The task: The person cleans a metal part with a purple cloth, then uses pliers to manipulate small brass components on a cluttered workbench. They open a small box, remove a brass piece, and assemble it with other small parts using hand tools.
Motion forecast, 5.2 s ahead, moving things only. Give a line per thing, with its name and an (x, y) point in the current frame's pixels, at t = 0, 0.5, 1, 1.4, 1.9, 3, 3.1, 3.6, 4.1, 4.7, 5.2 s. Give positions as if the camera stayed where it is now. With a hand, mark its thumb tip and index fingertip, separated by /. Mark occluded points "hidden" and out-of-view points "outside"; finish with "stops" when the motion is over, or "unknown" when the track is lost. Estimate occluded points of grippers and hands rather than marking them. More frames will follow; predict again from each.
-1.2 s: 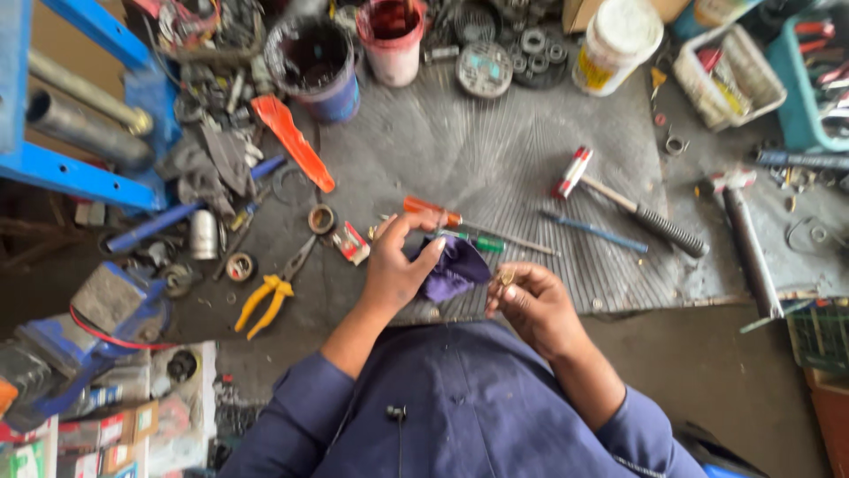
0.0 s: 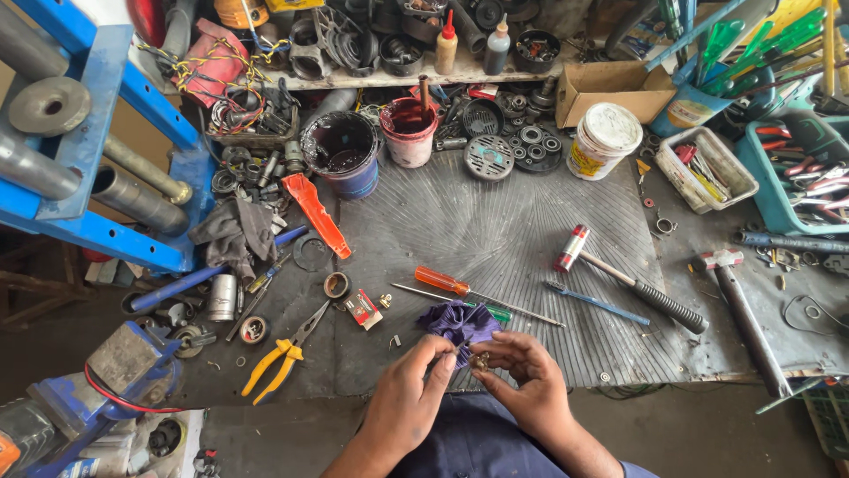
small brass assembly: (479, 360) (481, 367) (485, 376) (483, 376) (477, 383) (477, 415) (477, 416) (468, 425) (487, 370) (486, 366) (437, 382)
small silver metal piece: (394, 343) (394, 343) (394, 343) (394, 343) (394, 343) (394, 343) (394, 343) (394, 343) (394, 343) (399, 365) (406, 394)
thin metal pick tool: hidden (464, 365) (472, 373) (471, 372) (467, 383) hidden hidden hidden hidden hidden (387, 436)
left hand: (453, 358)/(449, 351) (450, 376)/(449, 360) (461, 381)/(451, 377) (460, 382)/(451, 375) (491, 404)/(449, 396) (488, 436)/(452, 438) (487, 439)/(451, 442) (479, 449)/(443, 449) (409, 366)/(389, 371) (423, 358)/(417, 350) (402, 409)/(405, 399)
right hand: (481, 376)/(489, 346) (477, 381)/(481, 354) (484, 383)/(484, 361) (486, 383)/(486, 363) (487, 390)/(482, 374) (486, 423)/(473, 409) (484, 424)/(473, 411) (483, 425)/(469, 419) (494, 376)/(485, 367) (497, 366)/(490, 358) (449, 384)/(450, 377)

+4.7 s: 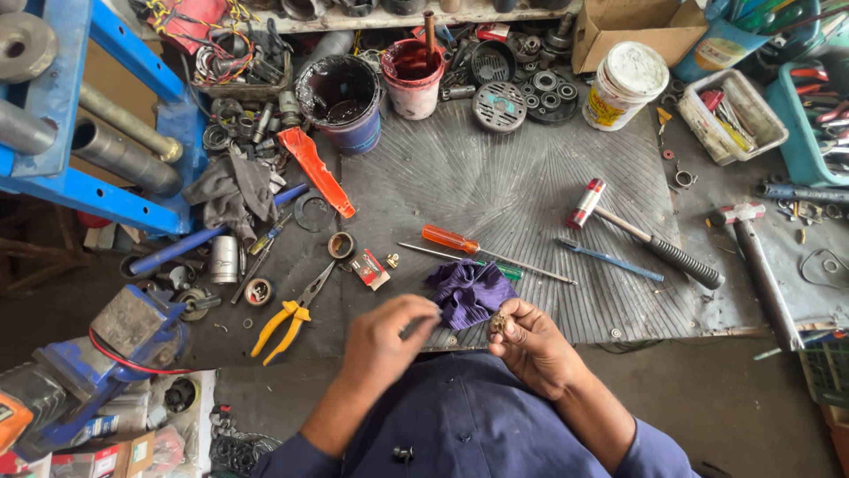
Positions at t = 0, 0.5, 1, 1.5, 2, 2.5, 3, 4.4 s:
small brass assembly: (497, 324) (449, 341) (418, 354) (378, 371) (376, 370) (383, 369) (424, 337) (480, 333)
small silver metal piece: (411, 324) (417, 354) (367, 369) hidden hidden hidden hidden hidden
thin metal pick tool: hidden (403, 396) (360, 413) (339, 398) (319, 385) (331, 355) (389, 338) (464, 340)
left hand: (435, 317)/(429, 310) (417, 369)/(420, 359) (367, 384)/(371, 379) (357, 390)/(349, 375) (344, 384)/(342, 367) (362, 363)/(359, 359) (414, 337)/(407, 329) (474, 344)/(467, 334)
right hand: (509, 324)/(502, 316) (461, 343)/(462, 336) (432, 354)/(427, 347) (400, 387)/(398, 364) (396, 381)/(392, 357) (397, 379)/(395, 360) (435, 352)/(433, 330) (491, 340)/(481, 325)

